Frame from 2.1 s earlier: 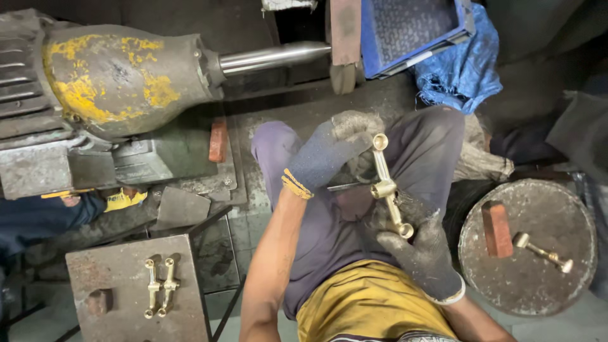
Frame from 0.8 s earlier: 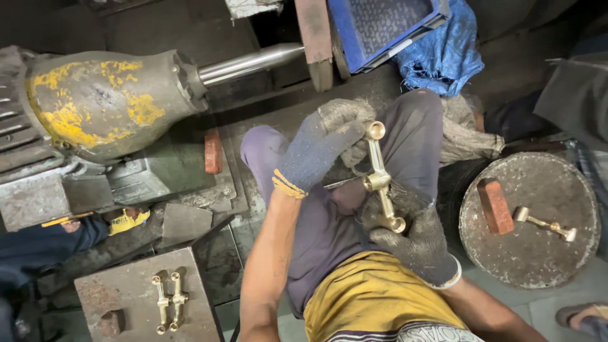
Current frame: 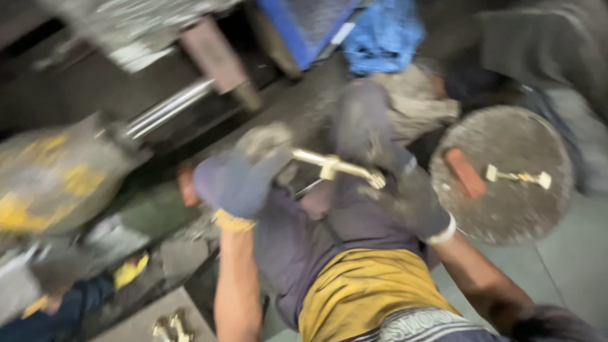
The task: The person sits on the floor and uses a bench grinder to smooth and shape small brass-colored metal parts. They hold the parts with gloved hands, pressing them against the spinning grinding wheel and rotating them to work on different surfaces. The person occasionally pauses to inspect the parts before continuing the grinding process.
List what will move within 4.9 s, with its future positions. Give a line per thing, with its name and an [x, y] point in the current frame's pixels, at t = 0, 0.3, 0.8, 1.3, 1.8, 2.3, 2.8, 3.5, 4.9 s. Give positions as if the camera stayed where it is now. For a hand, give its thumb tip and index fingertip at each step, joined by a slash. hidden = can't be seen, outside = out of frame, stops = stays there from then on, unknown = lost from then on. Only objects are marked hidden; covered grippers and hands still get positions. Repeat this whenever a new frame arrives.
brass three-socket fitting: [334, 165] [293, 137] [270, 134] [255, 114] [253, 108] [253, 120] [281, 147] [256, 126] [257, 112]
red-orange polishing compound bar: [465, 173] [443, 149] [371, 155] [265, 152] [259, 150] [365, 117] [392, 133] [430, 154] [430, 154]
left hand: [282, 154]/[283, 141] [261, 137]/[264, 145] [244, 145]/[247, 140] [232, 128]/[232, 130] [230, 124]/[229, 128] [228, 133]/[229, 137] [242, 157]/[245, 156] [218, 151]/[220, 140] [222, 129]/[228, 127]
right hand: [364, 191]/[374, 156] [439, 154]/[450, 145] [380, 157]/[369, 124] [254, 139]/[252, 139] [253, 138]/[250, 138] [379, 99]/[361, 89] [413, 141]/[431, 122] [279, 116]/[270, 95] [268, 100]/[272, 90]

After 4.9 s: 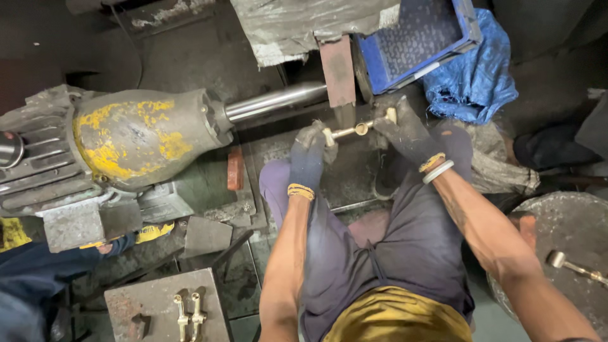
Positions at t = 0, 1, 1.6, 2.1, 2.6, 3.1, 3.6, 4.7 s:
brass three-socket fitting: [361, 128] [371, 125] [361, 121] [379, 127] [367, 125] [356, 122] [371, 129] [375, 126]
left hand: [322, 133]/[328, 133] [330, 130]/[334, 134] [318, 123]/[325, 129] [347, 131]/[344, 118] unknown
right hand: [377, 121]/[383, 113] [387, 121]/[390, 120] [376, 119]/[379, 112] [300, 118]/[300, 112] [273, 132]/[272, 125] [372, 119]/[373, 109] [378, 121]/[386, 128] [391, 123]/[396, 108]

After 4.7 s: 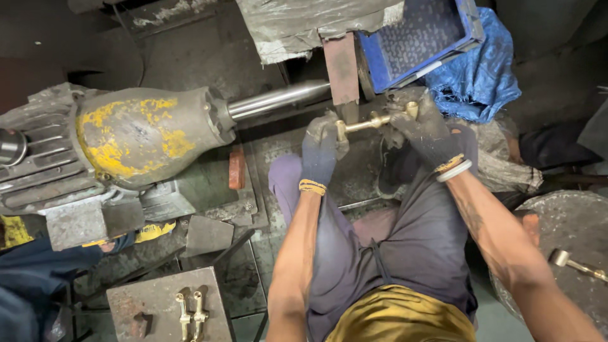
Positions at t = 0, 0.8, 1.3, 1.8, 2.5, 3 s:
brass three-socket fitting: [376, 121] [372, 125] [367, 128] [375, 125] [368, 129] [363, 123]
right hand: [393, 118]/[398, 102] [386, 122]/[389, 107] [381, 119]/[384, 119] [391, 118]/[393, 111] [383, 125]/[384, 118] [376, 112]/[380, 111]

